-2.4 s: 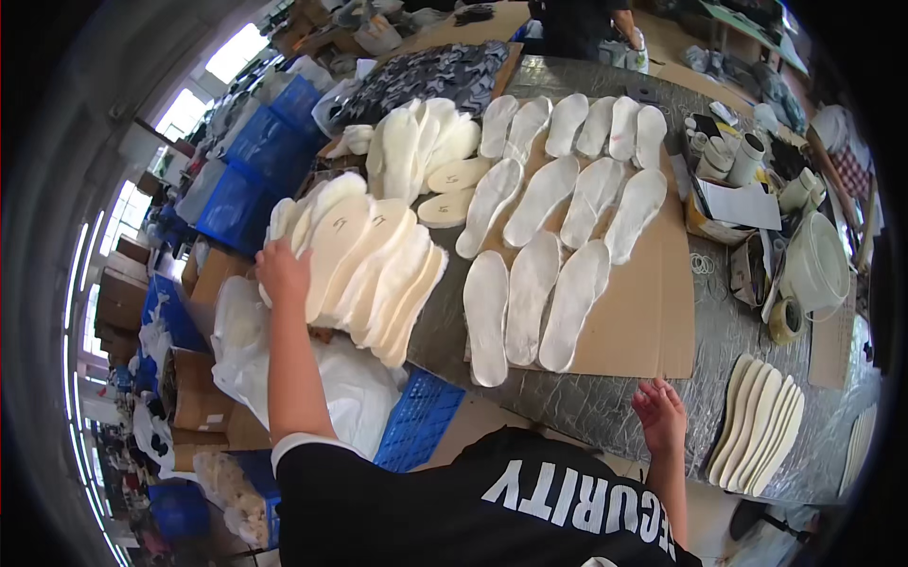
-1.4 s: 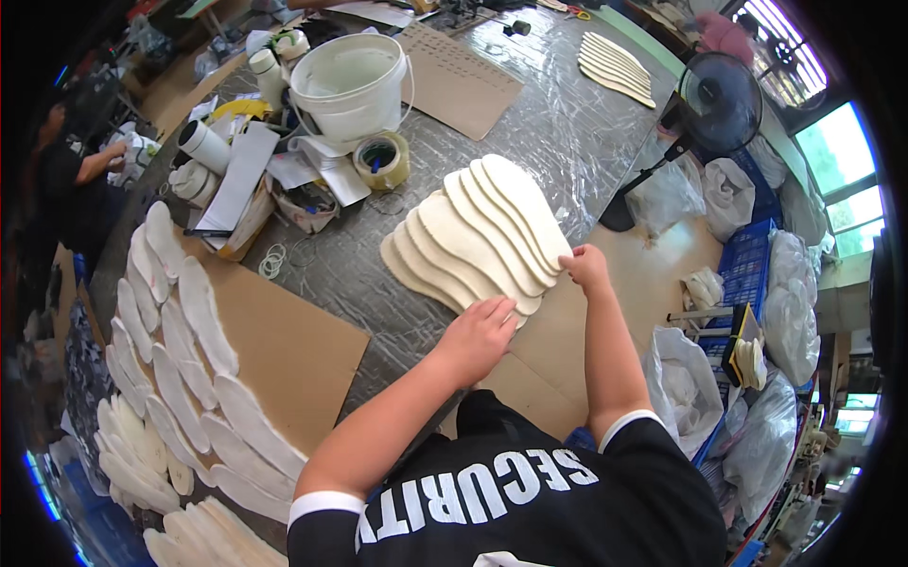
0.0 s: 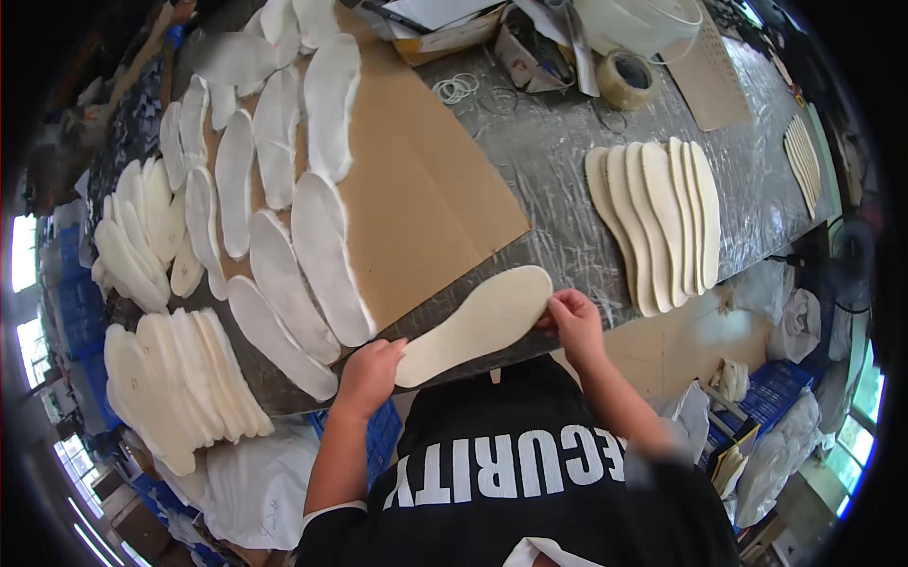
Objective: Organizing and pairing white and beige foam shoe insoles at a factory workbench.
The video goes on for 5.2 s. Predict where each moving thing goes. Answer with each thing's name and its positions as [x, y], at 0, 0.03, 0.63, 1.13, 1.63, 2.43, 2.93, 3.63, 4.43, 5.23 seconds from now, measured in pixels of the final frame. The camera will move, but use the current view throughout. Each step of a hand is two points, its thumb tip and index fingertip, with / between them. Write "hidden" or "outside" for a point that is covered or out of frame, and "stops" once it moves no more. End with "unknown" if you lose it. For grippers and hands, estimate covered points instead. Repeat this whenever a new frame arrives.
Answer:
beige foam insole marked 6T: [475, 326] [474, 328] [465, 340] [465, 340] [465, 340] [462, 328] [375, 360] [485, 388] [532, 318] [523, 309]
white fleece insole: [329, 258] [329, 258] [332, 256] [326, 263] [352, 264] [532, 252] [511, 302] [529, 300] [555, 280] [543, 273]
left hand: [400, 359]/[401, 353] [401, 360]/[402, 353] [329, 293]/[315, 283] [313, 285]/[318, 259] [335, 315]/[352, 286] [466, 341]/[452, 304] [378, 386]/[366, 363] [458, 411]/[467, 379] [483, 370]/[476, 295] [480, 361]/[476, 285]
right hand: [548, 299]/[544, 303] [551, 301]/[548, 305] [583, 319]/[574, 310] [414, 307]/[411, 299] [389, 210]/[397, 199] [569, 246]/[544, 227] [552, 297]/[532, 287] [537, 346]/[516, 351] [578, 321]/[577, 287] [574, 317]/[562, 286]

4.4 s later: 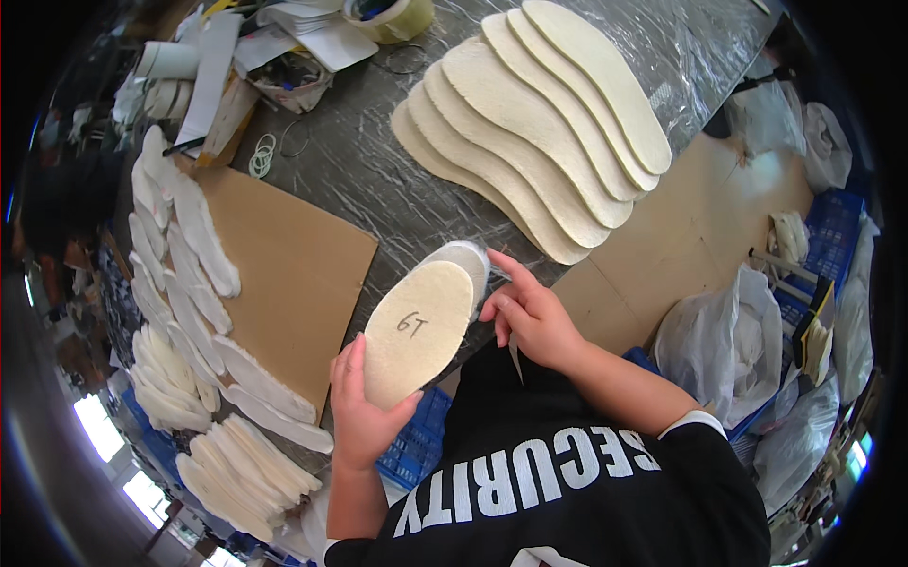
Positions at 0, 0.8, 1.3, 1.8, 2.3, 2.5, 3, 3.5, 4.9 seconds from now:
beige foam insole marked 6T: [413, 337] [420, 322] [420, 320] [419, 318] [422, 318] [423, 318] [426, 317] [418, 334] [398, 333]
white fleece insole: [468, 259] [451, 258] [448, 259] [448, 257] [449, 257] [449, 258] [431, 286] [419, 322] [386, 353]
left hand: [411, 397]/[357, 337] [410, 386]/[365, 321] unknown
right hand: [499, 300]/[486, 259] [491, 299]/[468, 267] [491, 300]/[466, 267] [489, 300]/[464, 267] [490, 299]/[466, 266] [491, 300]/[468, 266] [495, 351]/[443, 282] [507, 349]/[443, 292] [435, 387]/[372, 364]

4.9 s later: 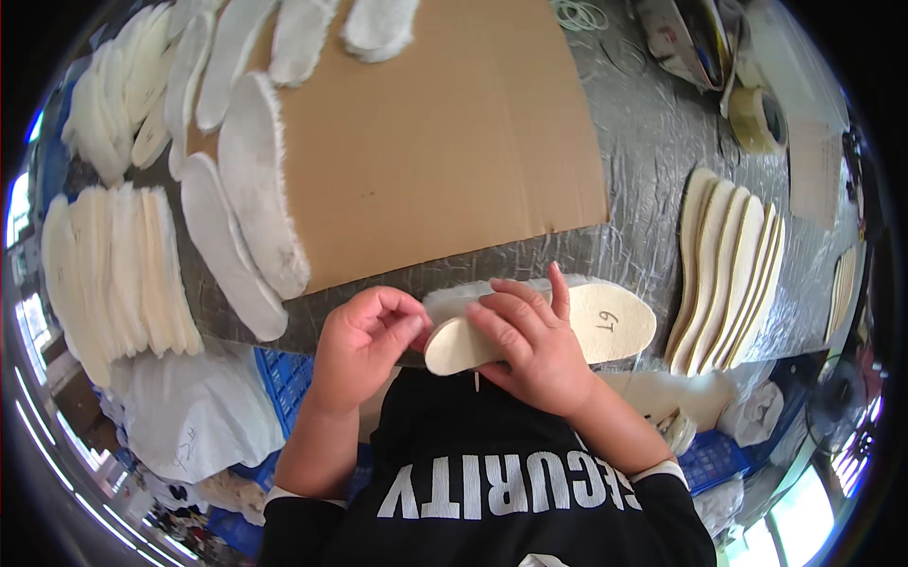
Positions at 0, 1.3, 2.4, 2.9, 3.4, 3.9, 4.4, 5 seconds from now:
beige foam insole marked 6T: [567, 326] [525, 328] [516, 335] [497, 335] [479, 344] [506, 345] [512, 350] [497, 331]
white fleece insole: [461, 298] [469, 307] [487, 311] [483, 313] [481, 325] [507, 321] [496, 303] [503, 353]
left hand: [416, 325]/[419, 314] [453, 302]/[467, 308] [453, 346]/[443, 301] [415, 336]/[402, 306] [453, 350]/[449, 311] [439, 334]/[429, 325] [440, 333]/[434, 303] [423, 354]/[445, 317]
right hand: [488, 373]/[470, 311] [513, 360]/[505, 292] [487, 364]/[501, 290] [518, 345]/[528, 310] [503, 356]/[514, 333] [536, 363]/[551, 328] [537, 339]/[546, 304] [576, 368]/[543, 329]

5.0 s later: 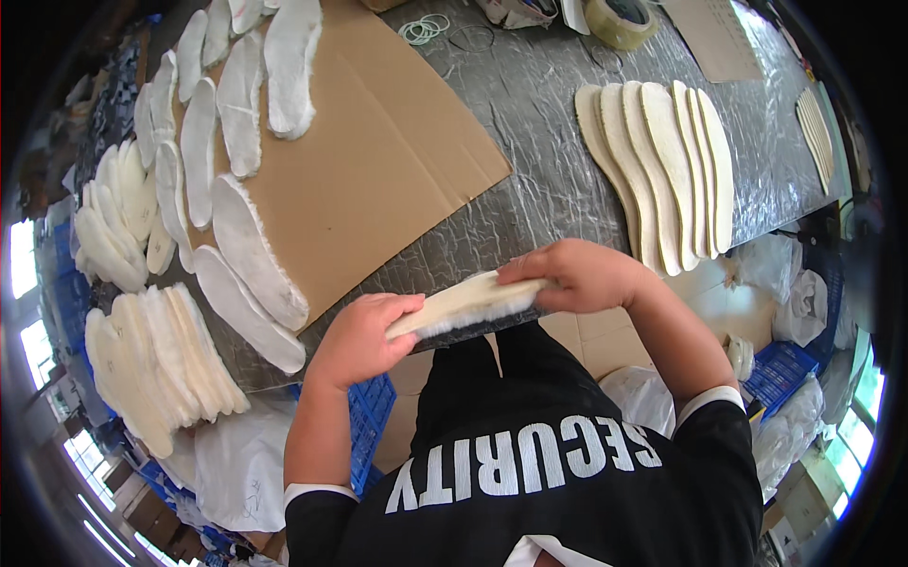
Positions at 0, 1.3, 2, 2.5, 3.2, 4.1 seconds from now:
beige foam insole marked 6T: [463, 299] [450, 281] [437, 290] [430, 284] [462, 266] [268, 281]
white fleece insole: [475, 316] [443, 300] [387, 318] [373, 266] [444, 230] hidden
left hand: [411, 340]/[418, 304] [395, 313]/[380, 282] [393, 319]/[378, 289] [395, 290]/[392, 270] [392, 307]/[392, 308] [323, 319]/[258, 303]
right hand: [547, 305]/[501, 283] [491, 292]/[498, 285] [446, 322]/[438, 280] [434, 317]/[435, 241] [533, 274]/[526, 221] [559, 250]/[566, 211]

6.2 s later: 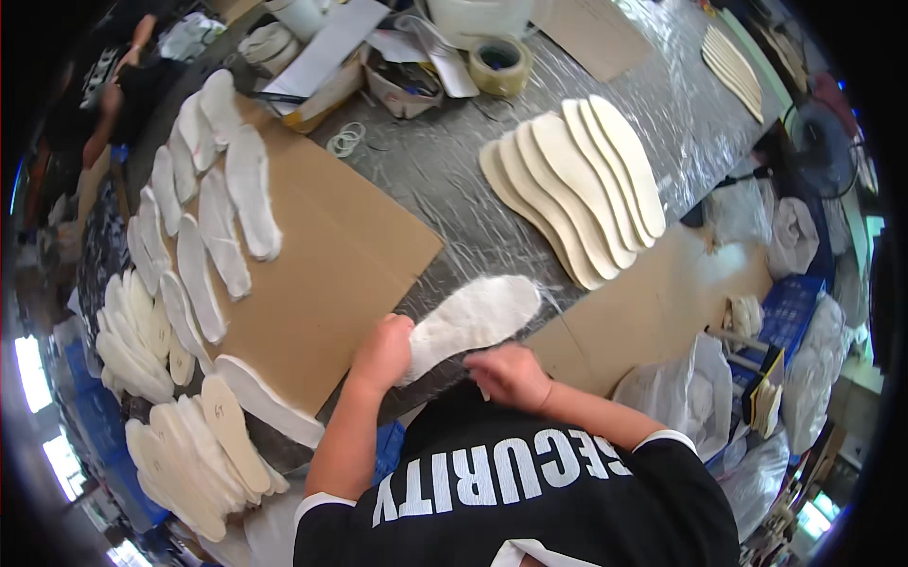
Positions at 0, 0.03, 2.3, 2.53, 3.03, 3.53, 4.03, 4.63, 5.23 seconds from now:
beige foam insole marked 6T: [631, 163] [631, 163] [486, 302] [484, 314] [489, 317] [483, 318] [485, 318] [483, 316] [490, 315]
white fleece insole: [468, 320] [468, 323] [493, 313] [507, 311] [502, 301] [496, 302] [497, 298] stops
left hand: [408, 331]/[410, 332] [404, 334]/[407, 333] [465, 389]/[406, 301] [452, 390]/[422, 327] [457, 387]/[432, 328] [451, 389]/[428, 328] [453, 388]/[430, 327] [446, 382]/[433, 324] [454, 381]/[442, 323]
right hand: [473, 385]/[463, 366] [487, 367]/[480, 350] [531, 326]/[526, 310] [529, 316]/[523, 297] [524, 315]/[520, 303] stops

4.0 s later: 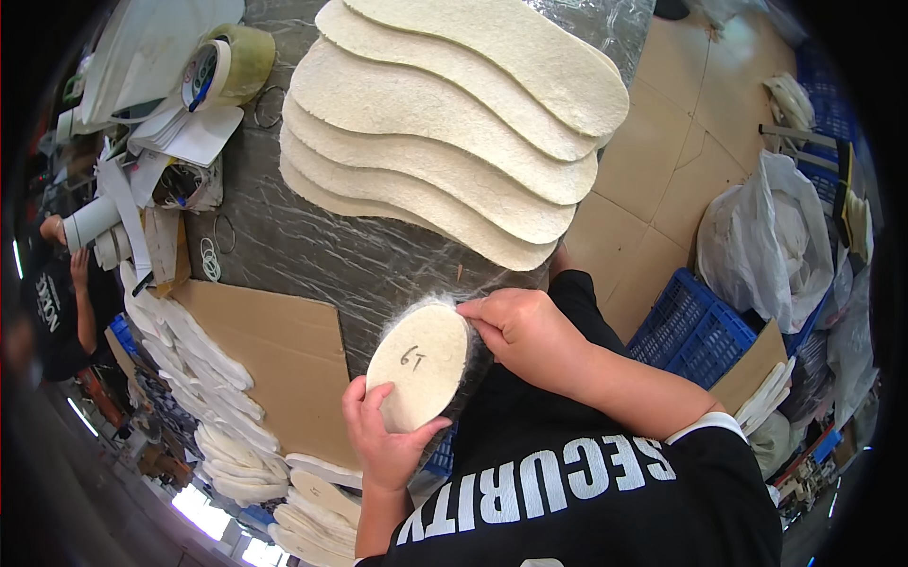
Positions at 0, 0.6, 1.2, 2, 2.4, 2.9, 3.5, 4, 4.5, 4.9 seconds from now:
beige foam insole marked 6T: [414, 370] [414, 366] [421, 362] [453, 375] [448, 378] [454, 372] [441, 366] [431, 349] [419, 343] [421, 344]
white fleece insole: [443, 303] [438, 301] [438, 298] [414, 348] [410, 354] [418, 343] [399, 375] [382, 404] [402, 375] [394, 383]
left hand: [449, 425]/[384, 388] [442, 419]/[384, 384] [449, 414]/[392, 378] [479, 418]/[425, 378] [431, 417]/[393, 394] [409, 394]/[400, 391] [400, 421]/[385, 407] [392, 416]/[396, 404] [399, 394]/[404, 390] [395, 400]/[396, 389]
right hand: [474, 323]/[461, 312] [474, 326]/[459, 314] [477, 329]/[462, 312] [509, 404]/[427, 358] [505, 391]/[422, 338] [513, 393]/[435, 324] [466, 389]/[389, 366] [422, 401]/[368, 404] [392, 396]/[366, 383] [424, 397]/[353, 400]

